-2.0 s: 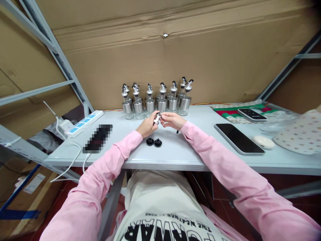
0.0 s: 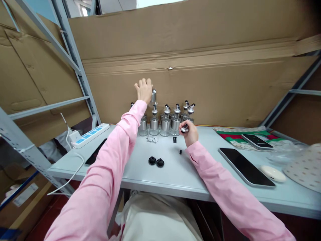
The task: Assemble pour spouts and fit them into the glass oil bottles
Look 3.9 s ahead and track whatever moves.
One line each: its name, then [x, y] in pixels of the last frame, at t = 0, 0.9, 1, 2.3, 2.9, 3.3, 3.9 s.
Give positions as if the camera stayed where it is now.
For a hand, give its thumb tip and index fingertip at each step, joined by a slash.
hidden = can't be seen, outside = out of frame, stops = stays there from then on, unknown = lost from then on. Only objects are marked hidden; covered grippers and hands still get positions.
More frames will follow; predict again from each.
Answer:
silver pour spout with black tip: [185, 129] [169, 120] [168, 120] [169, 125] [151, 100] [152, 105] [152, 105]
glass oil bottle with steel sleeve: [152, 98] [168, 142] [166, 142] [168, 142] [155, 122] [152, 119] hidden
left hand: [151, 85]/[150, 84] [170, 131]/[165, 123] [161, 132]/[155, 126] [173, 142]/[169, 130] [159, 117]/[152, 109] [156, 117]/[150, 111] [159, 124]/[155, 117]
right hand: [185, 120]/[184, 126] [169, 111]/[172, 113] [167, 112]/[170, 114] [167, 117]/[169, 118] [189, 115]/[186, 114] [187, 118]/[187, 118] [181, 122]/[182, 120]

